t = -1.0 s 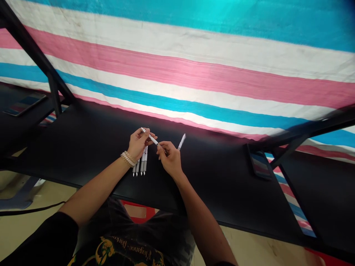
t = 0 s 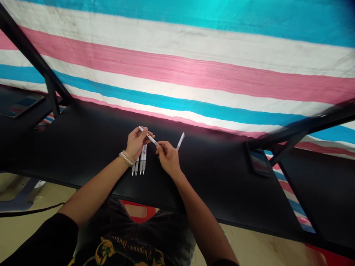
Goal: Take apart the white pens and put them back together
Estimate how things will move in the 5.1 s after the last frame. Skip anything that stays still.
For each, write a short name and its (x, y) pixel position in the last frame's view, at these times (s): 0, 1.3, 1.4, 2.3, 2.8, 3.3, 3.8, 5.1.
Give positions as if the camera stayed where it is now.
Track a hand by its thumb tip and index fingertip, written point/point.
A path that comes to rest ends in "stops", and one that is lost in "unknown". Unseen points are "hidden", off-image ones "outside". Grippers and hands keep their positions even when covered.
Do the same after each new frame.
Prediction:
white pen with grey grip: (150, 137) (142, 146) (141, 145) (143, 147) (152, 145) (166, 150) (175, 150) (175, 150)
white pen with grey grip: (144, 160) (144, 160) (144, 160) (144, 160) (144, 160) (144, 160) (146, 158) (153, 139)
left hand: (148, 128)/(147, 130) (143, 128)/(147, 132) (141, 126)/(147, 132) (143, 129)/(153, 131) (148, 128)/(160, 133) (147, 129)/(150, 128) stops
right hand: (158, 145)/(157, 145) (153, 148)/(152, 152) (153, 148)/(152, 152) (152, 150)/(152, 151) (150, 157)/(148, 155) (158, 158)/(156, 156) (144, 163)/(143, 160) (160, 144)/(157, 144)

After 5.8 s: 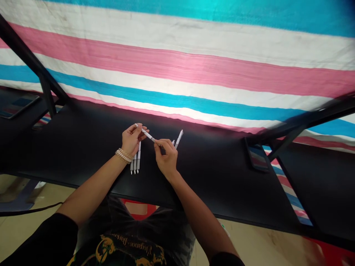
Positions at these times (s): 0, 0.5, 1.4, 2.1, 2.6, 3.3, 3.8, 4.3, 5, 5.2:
white pen with grey grip: (148, 134) (146, 136) (146, 135) (145, 138) (143, 138) stops
right hand: (157, 143)/(154, 141) (154, 143)/(151, 141) (152, 145)/(150, 143) (148, 147)/(147, 145) (178, 147)/(178, 141) (174, 153)/(174, 145) (175, 151)/(176, 147) (177, 146)/(178, 144) (183, 144)/(179, 142) (184, 143)/(180, 138)

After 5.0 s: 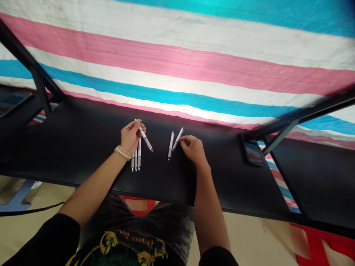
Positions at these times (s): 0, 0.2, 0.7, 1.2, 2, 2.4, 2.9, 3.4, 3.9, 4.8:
right hand: (183, 141)/(178, 139) (183, 140)/(180, 135) (182, 140)/(178, 136) (178, 143)/(171, 141) (156, 143)/(151, 142) (157, 139)/(157, 132) (155, 134)/(153, 133) (157, 135)/(155, 131) (162, 136)/(156, 133) (159, 138)/(159, 131)

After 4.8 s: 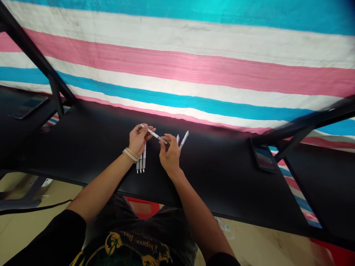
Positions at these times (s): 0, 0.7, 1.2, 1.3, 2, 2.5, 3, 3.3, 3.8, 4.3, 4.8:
white pen with grey grip: (154, 134) (153, 134) (152, 137) (152, 137) (144, 143) (146, 140) (143, 140) (148, 140) (173, 144) (174, 138) (174, 138)
white pen with grey grip: (144, 157) (144, 157) (144, 157) (144, 157) (144, 157) (144, 157) (144, 157) (144, 157) (144, 157) (153, 153) (154, 137)
left hand: (148, 125)/(147, 126) (146, 124)/(145, 125) (146, 124)/(146, 125) (146, 123)/(146, 125) (138, 124)/(143, 127) (141, 122)/(147, 128) (135, 120)/(138, 130) (142, 121)/(147, 131) (135, 120)/(143, 122) (137, 121)/(140, 124) (151, 124)/(153, 126)
right hand: (164, 141)/(164, 134) (162, 141)/(165, 133) (159, 143)/(158, 139) (158, 144)/(157, 141) (158, 145)/(157, 147) (148, 152)/(152, 144) (149, 151)/(148, 146) (149, 152)/(148, 146) (164, 153)/(160, 149) (149, 160)/(149, 160) (159, 144)/(160, 144)

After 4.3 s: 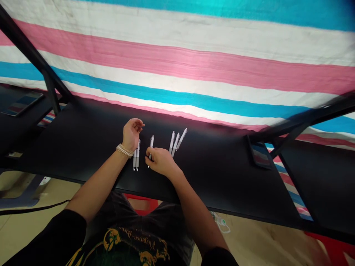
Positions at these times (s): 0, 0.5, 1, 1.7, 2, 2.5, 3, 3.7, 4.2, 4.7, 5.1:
white pen with grey grip: (151, 150) (152, 134) (152, 131) (151, 132) (148, 130) (150, 130) (152, 132) (152, 134) (141, 138) (140, 140) (143, 141)
left hand: (135, 118)/(139, 121) (149, 122)/(151, 123) (145, 120)/(146, 123) (145, 120)/(147, 123) (142, 119)/(143, 122) (145, 121)/(145, 124) (146, 121)/(146, 124) (145, 121)/(145, 124) (136, 117)/(139, 124) (133, 121)/(136, 125) (141, 124)/(143, 127)
right hand: (148, 157)/(148, 157) (157, 141)/(158, 141) (160, 139)/(160, 131) (158, 141)/(157, 136) (161, 139)/(157, 135) (163, 139)/(159, 134) (160, 140)/(164, 130) (160, 141)/(160, 133) (154, 142)/(158, 135) (157, 141)/(159, 136) (147, 150)/(148, 139)

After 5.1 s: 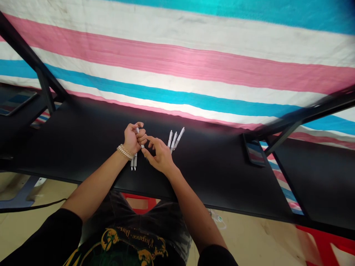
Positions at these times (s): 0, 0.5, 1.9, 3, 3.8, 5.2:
white pen with grey grip: (140, 140) (156, 140) (167, 133) stops
white pen with grey grip: (135, 161) (135, 161) (151, 131) stops
left hand: (138, 123)/(141, 126) (140, 118)/(150, 120) (146, 121)/(145, 121) (147, 122)/(146, 123) (147, 122)/(145, 124) (144, 120)/(143, 123)
right hand: (144, 149)/(146, 138) (155, 148)/(152, 147) (160, 136)/(157, 138) (158, 138)/(156, 137) (160, 138)/(156, 132) (159, 136)/(158, 138)

